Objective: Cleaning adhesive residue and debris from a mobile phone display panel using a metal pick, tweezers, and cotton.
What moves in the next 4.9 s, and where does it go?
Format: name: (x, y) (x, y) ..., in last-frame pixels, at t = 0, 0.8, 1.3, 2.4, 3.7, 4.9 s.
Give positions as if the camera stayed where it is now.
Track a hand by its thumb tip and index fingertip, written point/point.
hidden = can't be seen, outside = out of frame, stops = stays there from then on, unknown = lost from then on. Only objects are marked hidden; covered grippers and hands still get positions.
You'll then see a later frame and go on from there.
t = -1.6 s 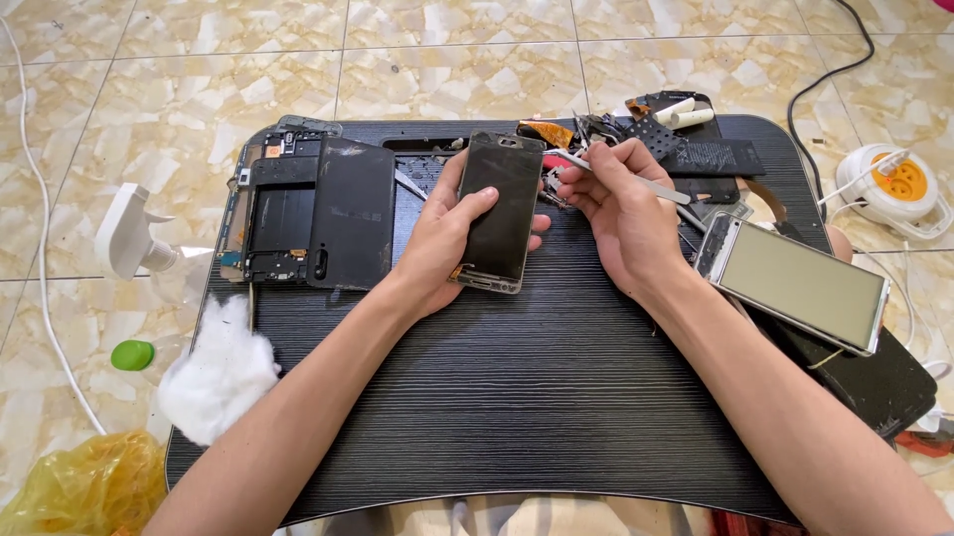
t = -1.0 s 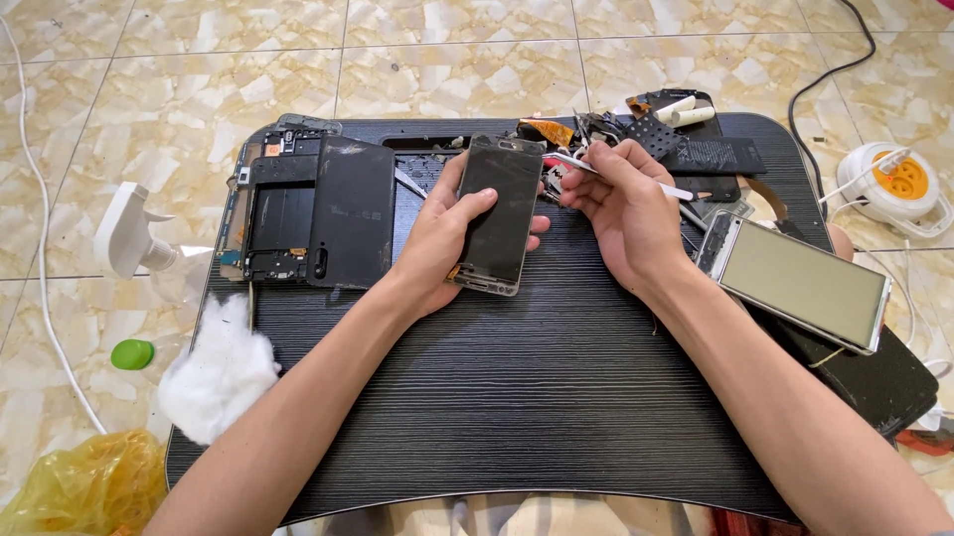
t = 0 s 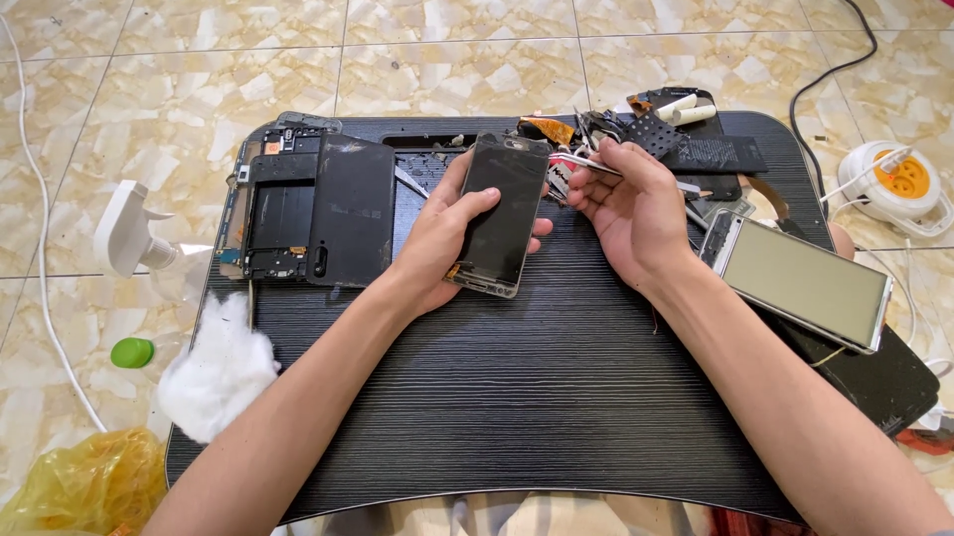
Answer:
left hand: (493, 189)/(497, 149) (493, 191)/(497, 149) (494, 194)/(502, 152) (494, 195)/(504, 151) (474, 151)/(522, 174) (466, 145)/(527, 182)
right hand: (610, 137)/(604, 159) (605, 145)/(606, 170) (611, 145)/(613, 169) (610, 144)/(611, 169) (611, 140)/(601, 166) (588, 151)/(601, 154)

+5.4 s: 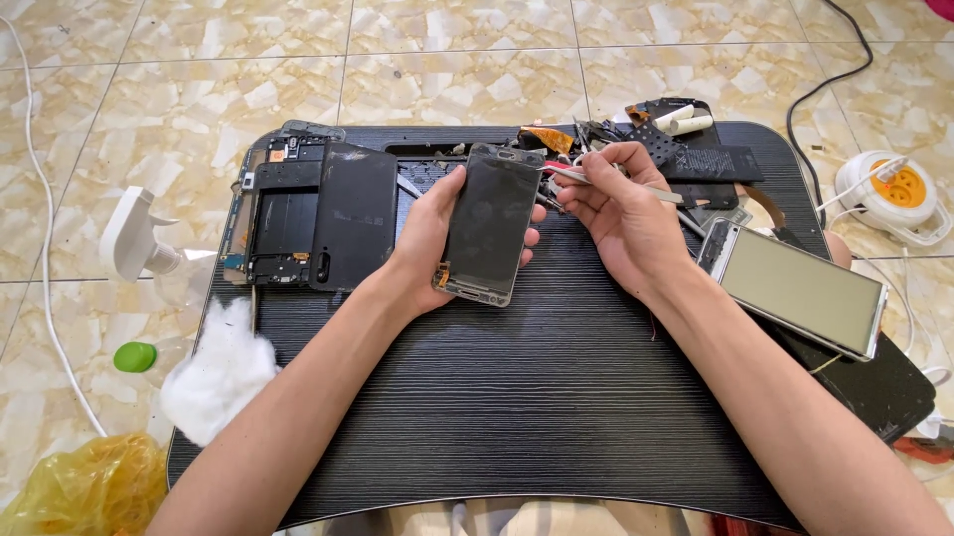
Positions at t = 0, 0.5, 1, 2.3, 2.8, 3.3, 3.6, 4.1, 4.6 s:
black phone display panel: (490, 225) (491, 224) (493, 225) (494, 223) (494, 227) (492, 228) (486, 235) (484, 243) (486, 243)
left hand: (459, 154)/(520, 179) (465, 154)/(520, 181) (465, 153)/(519, 183) (462, 152)/(518, 176) (462, 157)/(521, 181) (457, 153)/(537, 173) (455, 157)/(522, 170) (447, 153)/(520, 153) (446, 156)/(518, 156)
right hand: (594, 155)/(604, 160) (597, 154)/(608, 158) (598, 153)/(608, 158) (595, 153)/(605, 157) (594, 156)/(605, 158) (591, 158)/(607, 161) (583, 162)/(598, 163) (577, 166)/(589, 166) (576, 169)/(588, 169)

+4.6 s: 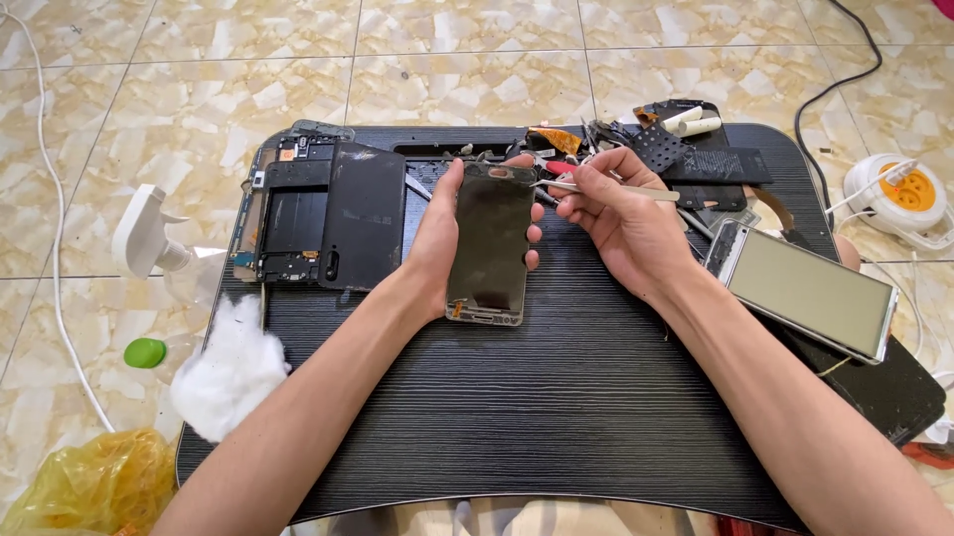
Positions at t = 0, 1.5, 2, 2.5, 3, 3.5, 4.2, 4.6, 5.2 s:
right hand: (584, 169)/(595, 169) (588, 166)/(593, 168) (591, 167)/(595, 167) (588, 165)/(593, 167) (583, 167)/(593, 189) (587, 165)/(598, 190) (591, 165)/(594, 183) stops

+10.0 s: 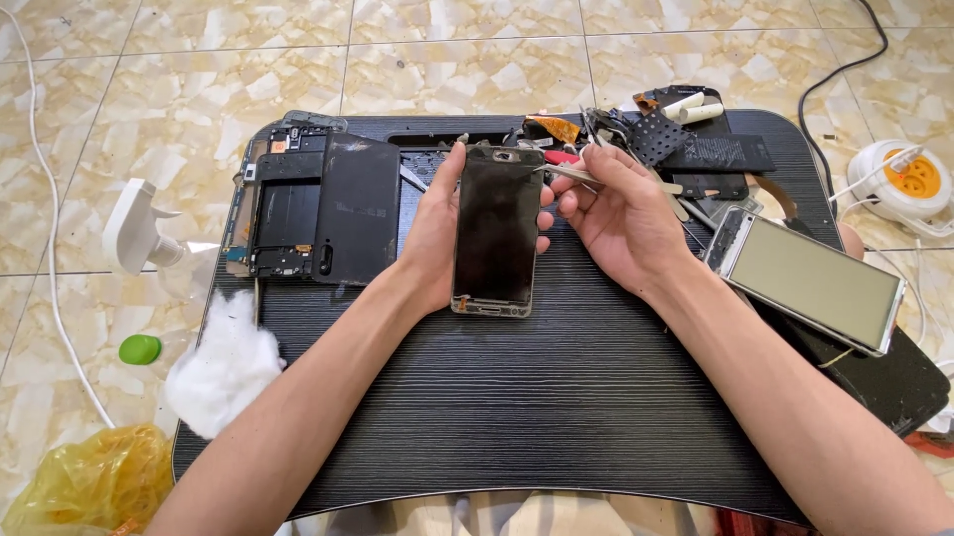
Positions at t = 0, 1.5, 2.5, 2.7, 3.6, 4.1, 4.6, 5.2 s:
metal tweezers: (605, 180) (597, 182) (592, 187) (589, 189) (583, 196) (577, 201) (576, 206) (566, 219)
left hand: (459, 142)/(531, 167) (508, 188)/(512, 182) (505, 187)/(509, 184) (507, 182)/(512, 183) (508, 180)/(514, 185) (517, 176)/(515, 186) (529, 182)/(525, 191) (514, 185)/(510, 194)
right hand: (596, 148)/(597, 166) (561, 170)/(572, 167) (553, 173)/(569, 172) (549, 175)/(564, 174) (540, 177)/(554, 180) (536, 175)/(541, 182) (543, 173)/(544, 189) (532, 181)/(533, 205)

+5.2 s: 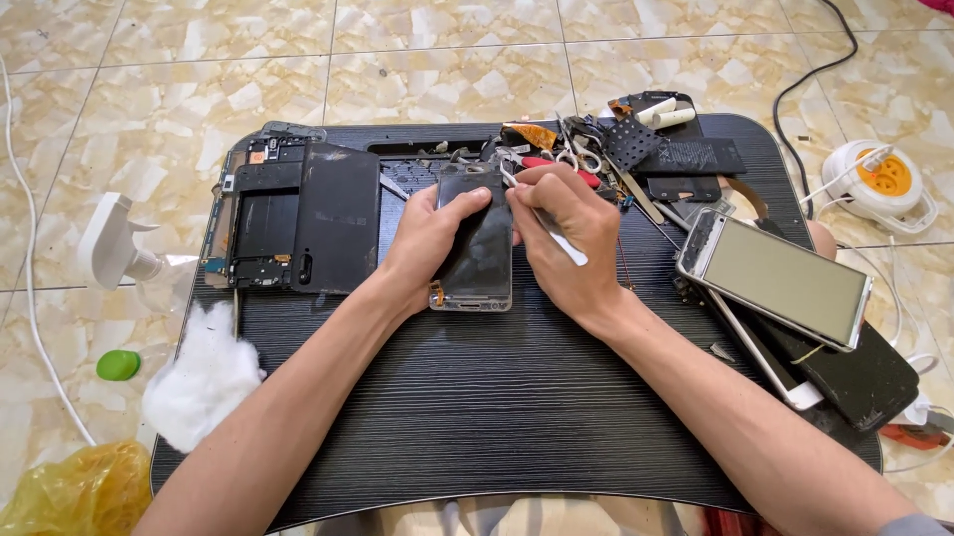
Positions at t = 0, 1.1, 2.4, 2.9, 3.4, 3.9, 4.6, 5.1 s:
metal tweezers: (547, 222) (546, 221) (573, 194) (567, 206) (567, 214) (573, 204) (594, 176) (581, 203)
left hand: (496, 189)/(493, 197) (491, 192)/(487, 198) (499, 194)/(499, 190) (486, 193)/(489, 195) (501, 196)/(499, 198) (503, 198)/(503, 201) (498, 208)/(503, 208) (490, 204)/(495, 206)
right hand: (513, 185)/(514, 208) (514, 179)/(515, 211) (529, 175)/(543, 179) (515, 190)/(532, 178) (521, 189)/(531, 205) (521, 187)/(537, 195) (538, 171)/(555, 169) (521, 191)/(538, 187)

